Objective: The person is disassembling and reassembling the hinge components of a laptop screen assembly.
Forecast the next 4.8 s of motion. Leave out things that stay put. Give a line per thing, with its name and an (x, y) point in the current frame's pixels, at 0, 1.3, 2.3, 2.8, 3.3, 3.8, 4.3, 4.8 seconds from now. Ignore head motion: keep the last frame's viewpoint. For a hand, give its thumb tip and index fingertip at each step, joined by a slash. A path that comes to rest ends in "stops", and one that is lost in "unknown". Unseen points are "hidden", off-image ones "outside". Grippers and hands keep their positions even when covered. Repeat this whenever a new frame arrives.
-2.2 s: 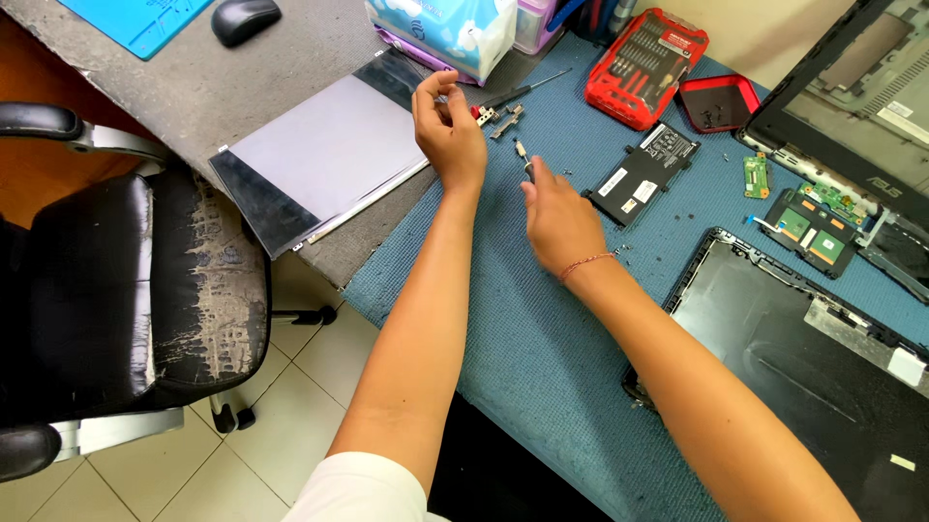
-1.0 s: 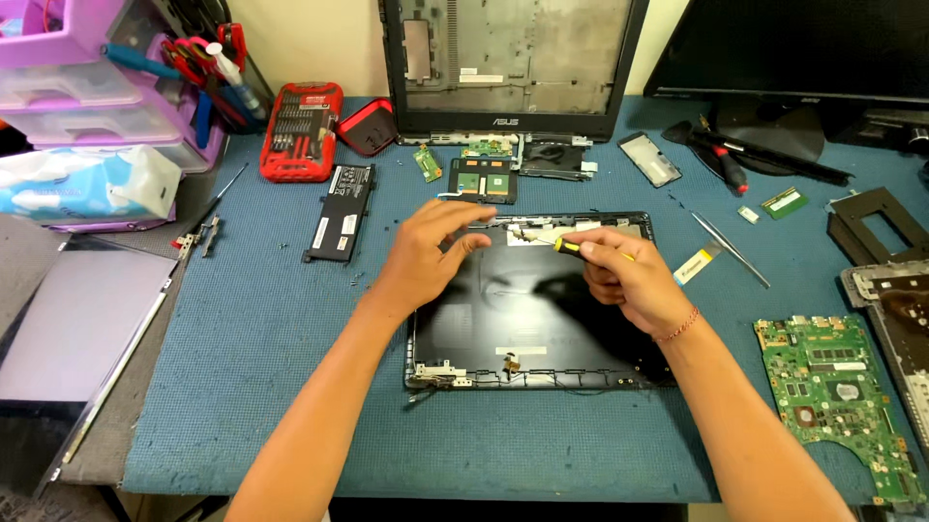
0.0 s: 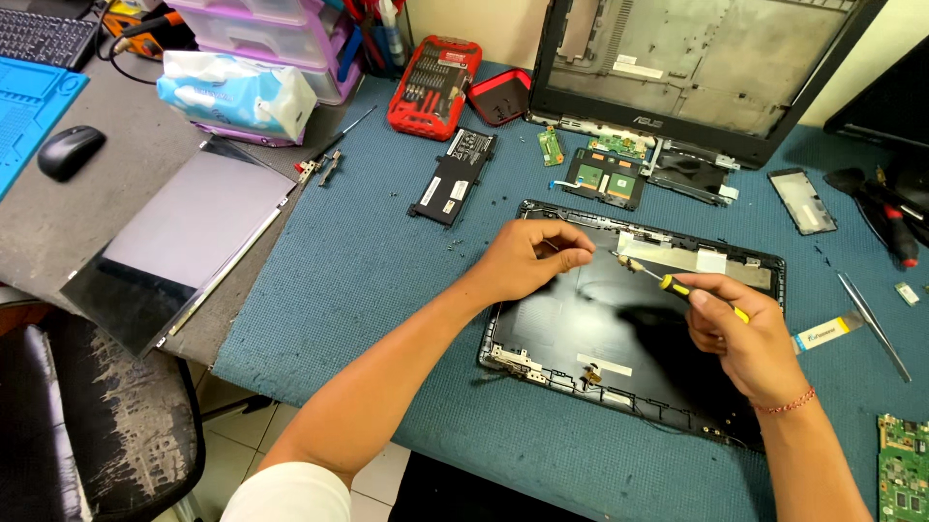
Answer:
yellow and black screwdriver: (679, 287) (666, 305) (670, 301) (695, 312) (644, 313) (666, 308) (683, 310) (688, 312)
left hand: (588, 257)/(592, 252) (586, 263)/(588, 256) (598, 266)/(593, 256) (544, 306)/(542, 270) (540, 352)/(550, 340) (567, 339)/(577, 334) (570, 333)/(579, 330) (579, 328)/(583, 328)
right hand: (696, 297)/(676, 284) (680, 311)/(662, 291) (680, 310)/(665, 292) (706, 323)/(701, 301) (644, 316)/(642, 294) (677, 312)/(672, 291) (695, 312)/(691, 290) (701, 315)/(701, 296)

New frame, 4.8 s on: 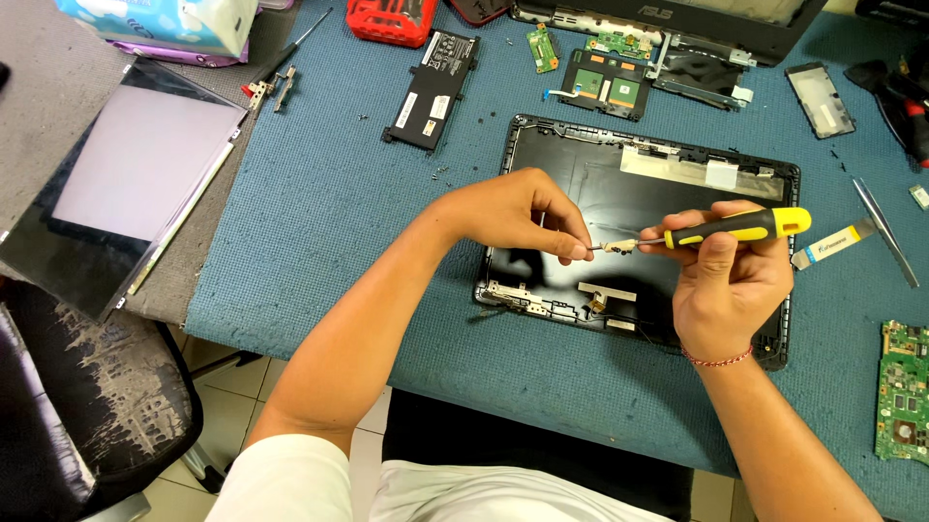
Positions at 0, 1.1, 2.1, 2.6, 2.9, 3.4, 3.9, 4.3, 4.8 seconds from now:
yellow and black screwdriver: (704, 233) (711, 242) (696, 237) (605, 273) (597, 277) (591, 291) (592, 299) (588, 312) (579, 309)
left hand: (584, 259)/(587, 259) (591, 252)/(589, 255) (574, 261)/(600, 248) (536, 304)/(532, 271) (536, 305)/(534, 276) (537, 303)/(535, 277) (620, 327)/(623, 282) (612, 322)/(653, 298) (628, 352)/(633, 288)
right hand: (721, 235)/(718, 214) (723, 253)/(727, 223) (688, 242)/(700, 219) (581, 287)/(595, 251) (569, 290)/(581, 257) (562, 305)/(571, 277) (557, 310)/(580, 289) (563, 311)/(565, 295) (547, 315)/(571, 296)

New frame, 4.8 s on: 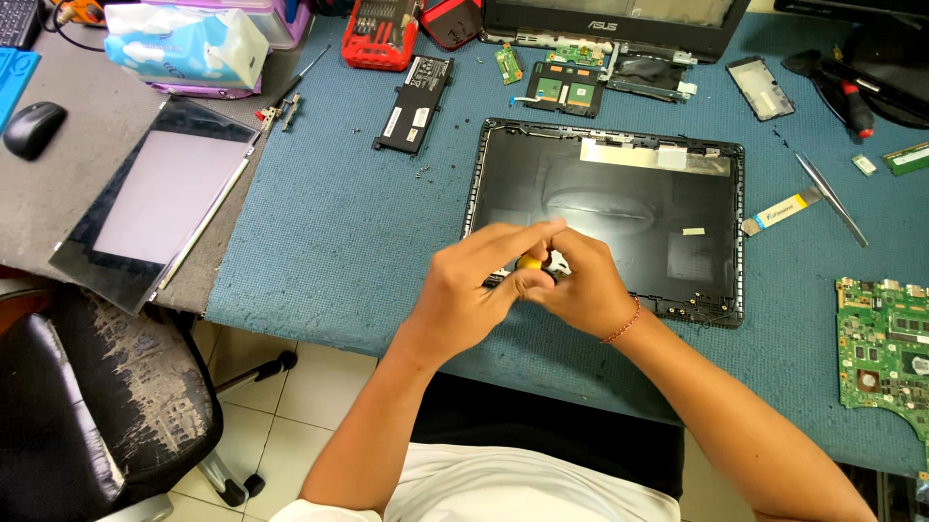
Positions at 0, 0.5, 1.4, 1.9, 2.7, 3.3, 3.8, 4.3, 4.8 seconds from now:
yellow and black screwdriver: (530, 262) (534, 256) (563, 225) (579, 223) (589, 227) (600, 226) (603, 233) (540, 241) (532, 247)
left hand: (558, 280)/(555, 225) (539, 256)/(560, 221) (517, 273)/(510, 250) (501, 261)/(495, 256) (489, 258)/(487, 249) (500, 258)/(503, 246) (508, 262)/(501, 242) (491, 287)/(490, 267) (489, 286)/(486, 267)
right hand: (514, 281)/(532, 261) (518, 279)/(523, 261) (548, 247)/(541, 225) (575, 235)/(576, 209) (591, 236)/(602, 210) (599, 236)/(612, 210) (596, 238)/(612, 215) (522, 257)/(539, 218) (517, 261)/(524, 230)

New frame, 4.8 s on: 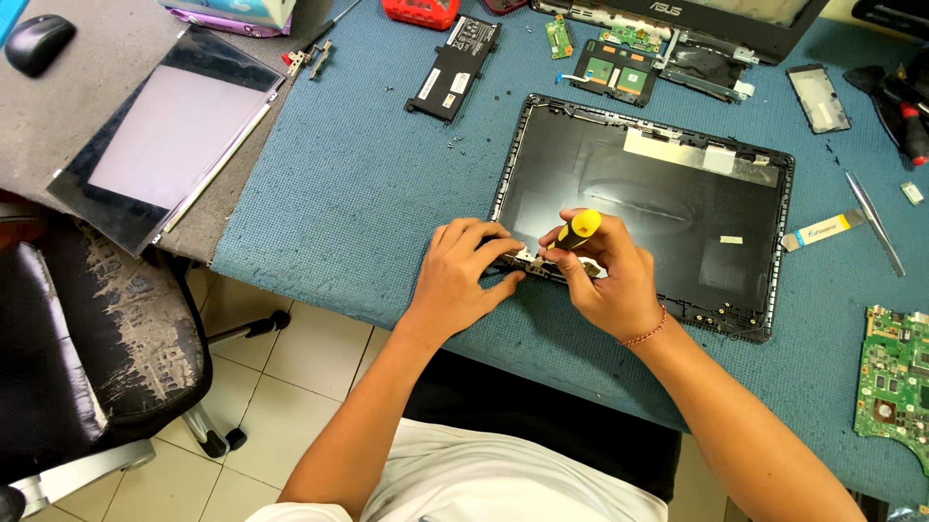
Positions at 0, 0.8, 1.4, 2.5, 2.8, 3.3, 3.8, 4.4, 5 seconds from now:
yellow and black screwdriver: (572, 235) (557, 230) (558, 237) (568, 243) (573, 229) (640, 190) (639, 198) (658, 208) (654, 207)
left hand: (516, 270)/(518, 250) (577, 241)/(584, 213) (580, 247)/(587, 186) (585, 254)/(595, 192) (557, 231)/(560, 164) (553, 239)/(557, 224) (543, 229)/(542, 226) (526, 231)/(531, 223) (531, 239)/(532, 224)
right hand: (554, 247)/(567, 216) (538, 253)/(553, 233) (537, 261)/(560, 239) (545, 263)/(561, 238) (545, 262)/(555, 227) (624, 202)/(625, 178) (618, 205)/(628, 184) (639, 212)/(653, 192) (634, 218)/(645, 196)

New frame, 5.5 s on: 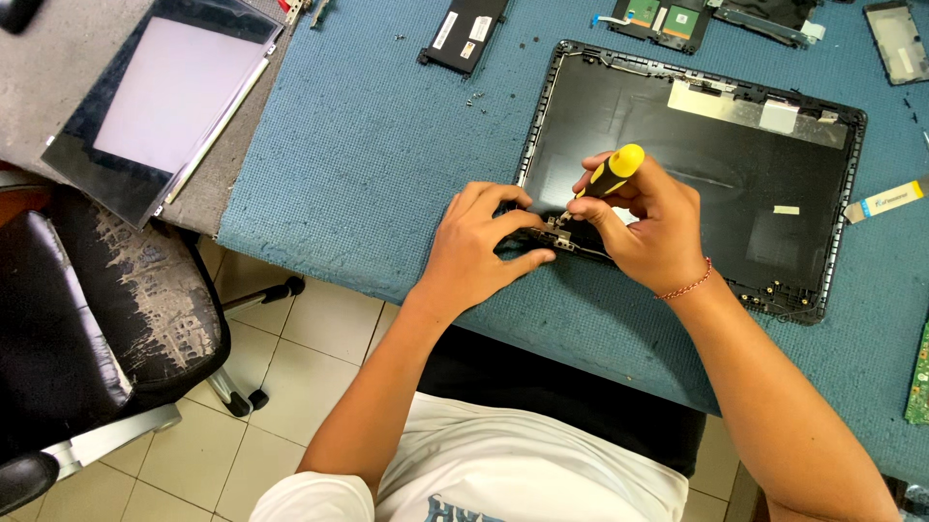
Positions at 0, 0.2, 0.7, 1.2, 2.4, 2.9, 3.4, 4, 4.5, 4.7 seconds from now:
yellow and black screwdriver: (604, 180) (605, 180) (602, 183) (601, 194) (599, 184) (614, 199) (598, 197) (593, 191) (661, 163) (675, 166)
metal laptop hinge: (311, 12) (311, 12) (311, 12) (311, 12) (311, 12) (311, 12) (311, 12) (311, 12) (311, 0) outside
left hand: (547, 249)/(539, 229) (544, 246)/(535, 229) (547, 254)/(544, 211) (592, 178)/(638, 164) (624, 181)/(638, 115) (620, 194)/(647, 124) (629, 212)/(648, 99) (552, 191)/(558, 113) (317, 20)/(310, 22) outside
right hand: (575, 201)/(594, 162) (576, 202)/(594, 164) (571, 205)/(586, 169) (554, 227)/(588, 204) (574, 219)/(588, 193) (583, 228)/(573, 190) (587, 212)/(619, 211) (565, 209)/(578, 201) (650, 155)/(664, 137) (671, 159)/(682, 141)

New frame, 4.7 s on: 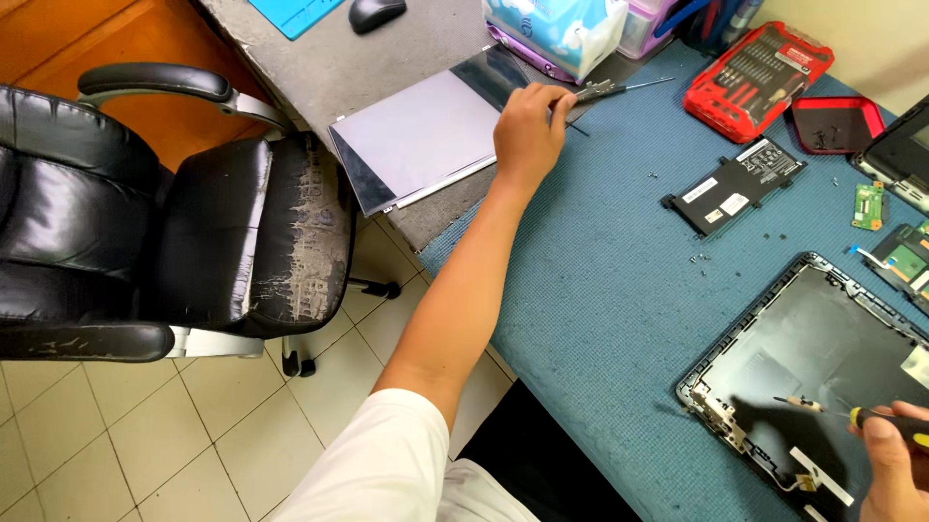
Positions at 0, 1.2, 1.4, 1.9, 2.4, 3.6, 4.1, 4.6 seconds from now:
yellow and black screwdriver: (877, 422) outside outside outside outside outside outside outside
metal laptop hinge: (592, 93) outside outside outside outside outside outside outside
left hand: (570, 97)/(572, 102) outside outside outside outside outside outside outside
right hand: (877, 414)/(897, 402) outside outside outside outside outside outside outside

